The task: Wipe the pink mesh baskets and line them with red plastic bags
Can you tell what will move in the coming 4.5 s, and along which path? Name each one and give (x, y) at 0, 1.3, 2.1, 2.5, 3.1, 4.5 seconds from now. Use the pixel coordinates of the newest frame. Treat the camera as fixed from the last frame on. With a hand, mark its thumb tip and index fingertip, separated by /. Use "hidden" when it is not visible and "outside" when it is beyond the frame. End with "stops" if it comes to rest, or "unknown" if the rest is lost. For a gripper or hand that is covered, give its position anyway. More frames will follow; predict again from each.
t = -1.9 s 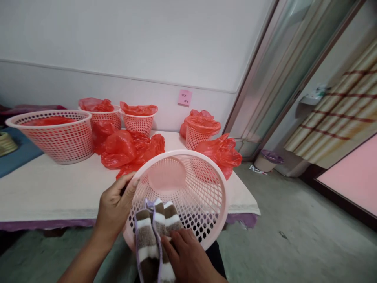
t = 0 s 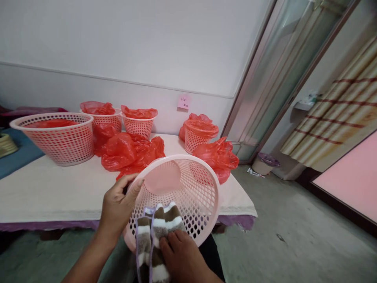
empty pink mesh basket: (173, 200) (174, 211) (174, 194) (168, 203) (169, 213) (167, 214)
brown and white striped cloth: (156, 237) (156, 199) (153, 237) (156, 238) (165, 202) (159, 205)
left hand: (143, 179)/(143, 178) (145, 200)/(149, 190) (138, 191)/(131, 179) (129, 195)/(131, 180) (144, 204)/(147, 189) (140, 221)/(138, 206)
right hand: (162, 248)/(161, 243) (147, 209)/(143, 208) (158, 249)/(156, 236) (170, 239)/(171, 238) (174, 199)/(172, 198) (150, 206)/(145, 195)

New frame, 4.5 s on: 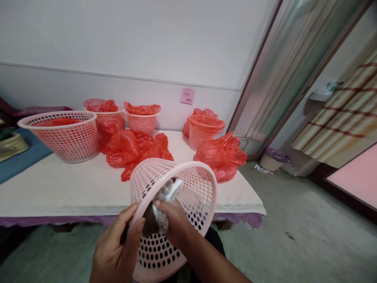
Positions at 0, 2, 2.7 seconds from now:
brown and white striped cloth: (163, 204) (157, 195) (186, 180)
left hand: (142, 221)/(141, 205) (141, 208)/(143, 197) (142, 207)/(141, 196)
right hand: (153, 205)/(148, 194) (163, 191)/(160, 182) (202, 171)/(202, 174)

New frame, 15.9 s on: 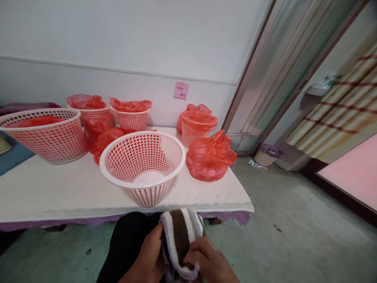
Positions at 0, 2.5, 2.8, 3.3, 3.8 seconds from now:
empty pink mesh basket: (144, 167) (144, 167) (144, 167) (138, 171) (165, 189)
brown and white striped cloth: (181, 240) (212, 228) (218, 229) (214, 220) (158, 193)
left hand: (173, 218)/(178, 228) (173, 234)/(176, 217) (160, 195)/(161, 178) (140, 196)/(142, 199) (147, 210)/(147, 203)

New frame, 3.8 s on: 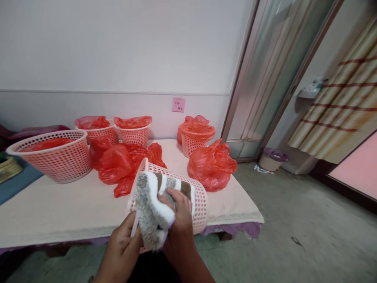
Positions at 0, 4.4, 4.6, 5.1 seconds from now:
empty pink mesh basket: (167, 201) (152, 205) (160, 195) (156, 209)
brown and white striped cloth: (160, 206) (187, 202) (158, 229) (180, 209)
left hand: (150, 224)/(150, 217) (149, 227)/(148, 217) (149, 216)/(146, 207) (147, 192)/(151, 189)
right hand: (160, 214)/(158, 196) (183, 225)/(183, 206) (152, 252)/(149, 237) (176, 233)/(176, 210)

